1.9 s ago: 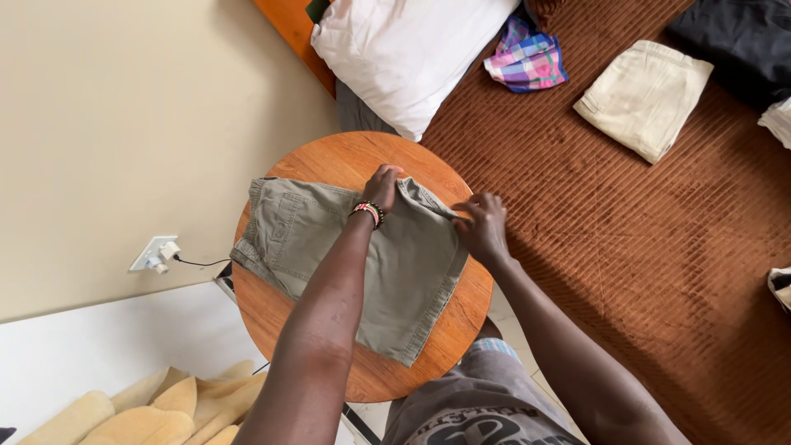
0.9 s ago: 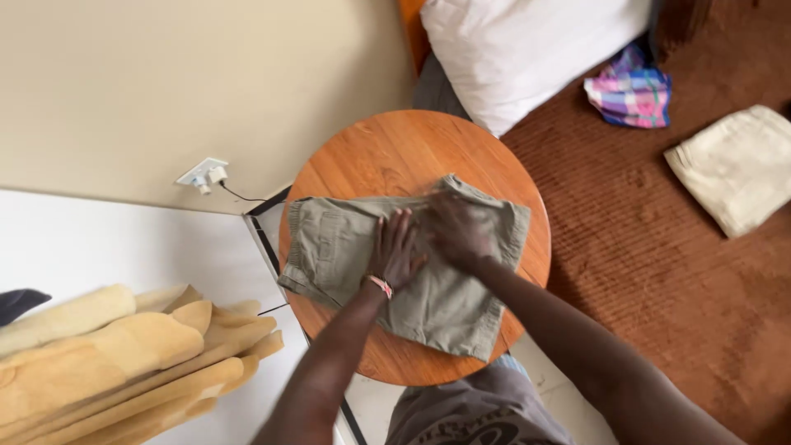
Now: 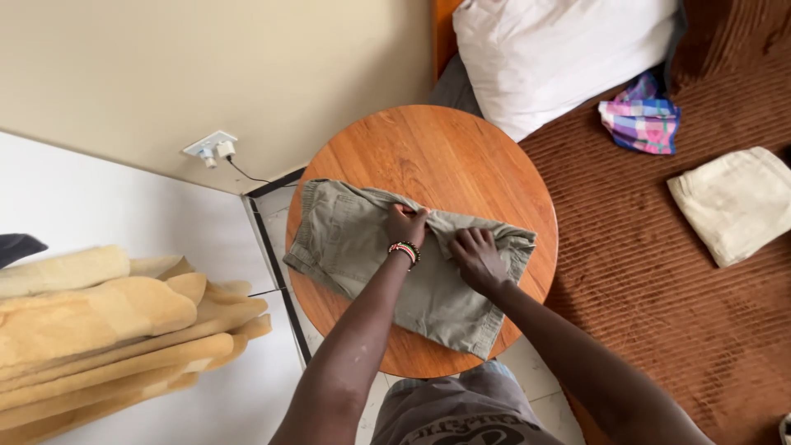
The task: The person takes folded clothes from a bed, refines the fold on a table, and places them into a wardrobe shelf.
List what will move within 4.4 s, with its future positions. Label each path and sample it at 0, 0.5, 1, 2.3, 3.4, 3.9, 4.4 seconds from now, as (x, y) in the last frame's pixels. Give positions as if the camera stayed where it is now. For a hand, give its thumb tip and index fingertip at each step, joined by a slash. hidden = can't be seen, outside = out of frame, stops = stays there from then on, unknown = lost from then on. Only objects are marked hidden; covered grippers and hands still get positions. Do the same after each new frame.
olive green shorts: (410, 266) (406, 263) (399, 254) (382, 251) (367, 228) (379, 234) (404, 257)
left hand: (426, 205)/(410, 208) (402, 209)/(383, 180) (450, 255)/(460, 215) (418, 274)/(423, 247) (346, 268)/(329, 246) (327, 259)/(327, 267) (347, 251)/(343, 251)
right hand: (457, 255)/(449, 242) (469, 254)/(467, 224) (464, 266)/(467, 236) (454, 251)/(438, 222) (411, 193)/(421, 188) (417, 195)/(425, 196) (427, 213)/(433, 201)

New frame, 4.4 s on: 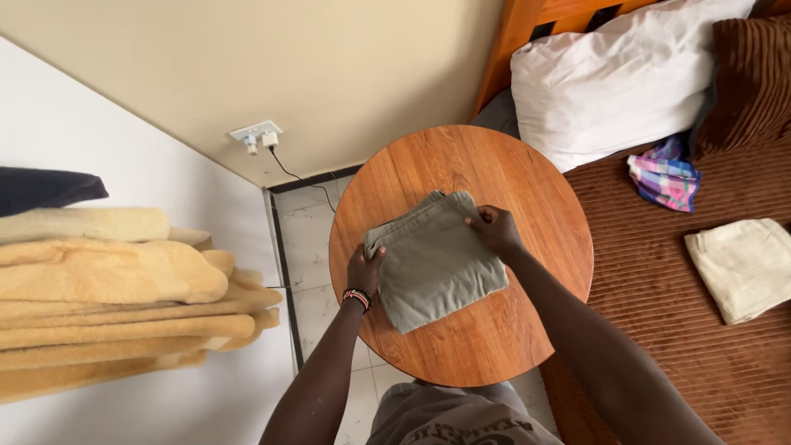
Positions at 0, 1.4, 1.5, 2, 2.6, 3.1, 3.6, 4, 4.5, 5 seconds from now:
olive green shorts: (436, 261) (426, 269) (425, 269) (415, 256) (432, 263) (437, 277) (438, 283) (448, 239) (450, 249) (447, 278)
left hand: (384, 246)/(376, 246) (455, 215)/(450, 205) (450, 217)/(451, 203) (430, 214)/(428, 187) (413, 262)/(409, 229) (419, 244)/(397, 218) (435, 246)/(411, 227) (408, 269)/(388, 255) (408, 292)/(389, 278) (442, 280)/(439, 246)
right hand: (466, 222)/(471, 212) (485, 244)/(490, 247) (481, 242)/(485, 238) (452, 264)/(469, 231) (444, 284)/(462, 245) (478, 263)/(496, 245) (478, 279)/(488, 267) (491, 257)/(501, 258) (495, 265)/(507, 265) (447, 275)/(460, 246)

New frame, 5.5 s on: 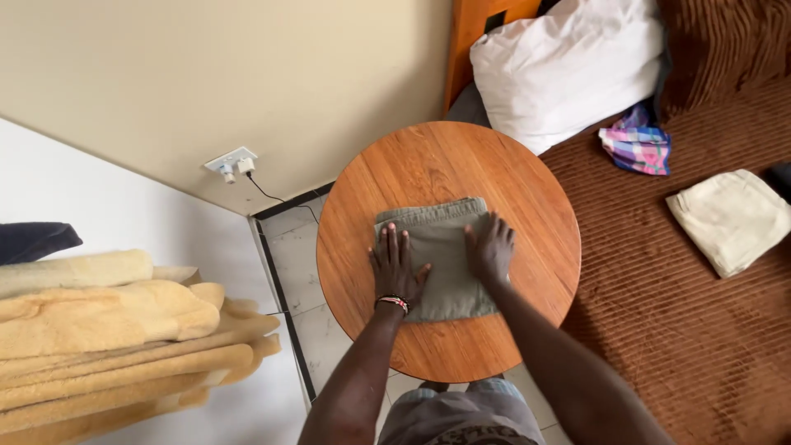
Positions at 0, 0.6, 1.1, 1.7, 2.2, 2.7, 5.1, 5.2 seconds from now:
olive green shorts: (442, 260) (439, 170) (444, 266) (430, 253) (418, 255) (407, 334) hidden hidden
left hand: (429, 264)/(402, 231) (403, 201)/(434, 197) (414, 280)/(407, 275) (394, 261)/(401, 259) (376, 285)/(334, 246) (277, 380)/(282, 363) unknown
right hand: (464, 231)/(495, 210) (449, 199)/(460, 179) (425, 331)/(430, 292) (420, 314)/(399, 283) (466, 255)/(446, 230) (444, 217)/(411, 217) unknown

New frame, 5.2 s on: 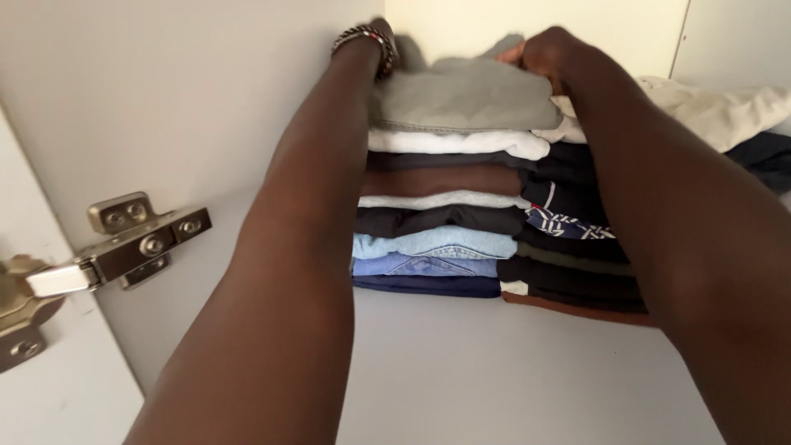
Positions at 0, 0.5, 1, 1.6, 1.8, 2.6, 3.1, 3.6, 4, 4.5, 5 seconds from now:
olive green shorts: (460, 93) (465, 102) (465, 93) (518, 137) (518, 137) hidden hidden hidden hidden hidden hidden
left hand: (390, 54)/(383, 29) (437, 87)/(434, 100) (438, 73)/(433, 75) (469, 115)/(427, 60) (533, 215)/(484, 156) unknown
right hand: (518, 62)/(502, 64) (483, 69)/(485, 68) (473, 45)/(487, 63) (652, 95)/(664, 78) (753, 255)/(786, 212) unknown

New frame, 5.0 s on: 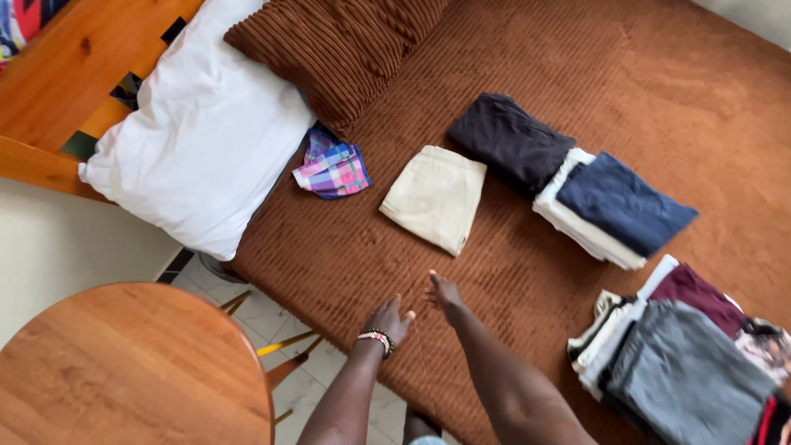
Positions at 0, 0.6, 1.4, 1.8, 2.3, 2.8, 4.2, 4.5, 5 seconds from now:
cream folded shorts: (435, 198) (439, 191) (300, 324) (166, 428) outside outside (32, 438) (49, 424) outside
left hand: (412, 314)/(395, 294) (417, 313)/(404, 307) (288, 333)/(291, 322) outside outside outside (63, 394)/(73, 414) outside outside
right hand: (431, 271)/(427, 278) (455, 216)/(451, 219) (372, 340)/(332, 326) (209, 414)/(228, 385) (178, 433)/(187, 388) outside/(129, 425) (9, 424)/outside outside outside/(135, 418)

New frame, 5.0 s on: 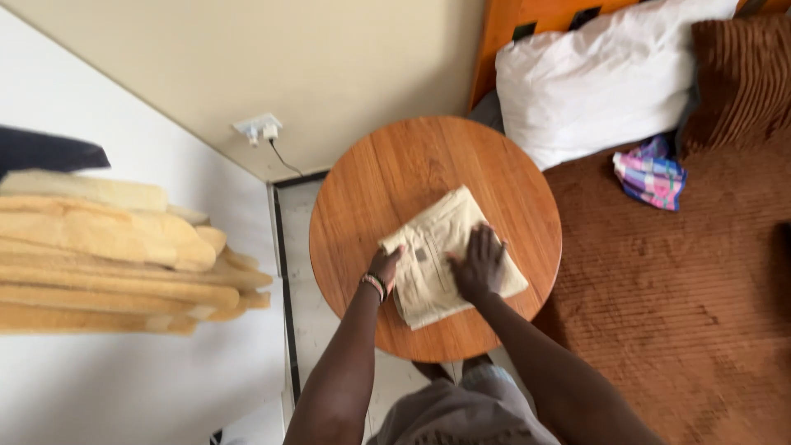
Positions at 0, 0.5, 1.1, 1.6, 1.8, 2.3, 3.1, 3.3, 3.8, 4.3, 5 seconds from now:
cream folded shorts: (451, 257) (448, 273) (429, 236) (425, 256) (419, 255) (434, 298) (461, 243) (459, 246) (460, 245) (457, 238) (453, 242)
left hand: (404, 248)/(403, 242) (392, 250)/(380, 251) (385, 224)/(399, 221) (374, 223)/(374, 198) (363, 220)/(370, 204) (372, 250)/(372, 247) (476, 290)/(472, 285) (503, 311)/(480, 296) (485, 296)/(470, 297) (483, 302)/(474, 297) (455, 297)/(427, 258)
right hand: (451, 254)/(479, 227) (412, 349)/(412, 293) (430, 261)/(438, 227) (464, 207)/(458, 204) (468, 181)/(465, 204) (457, 245)/(455, 257) (512, 295)/(514, 288) (500, 316)/(505, 302) (500, 319)/(499, 308) (492, 302)/(494, 295) (462, 264)/(481, 227)

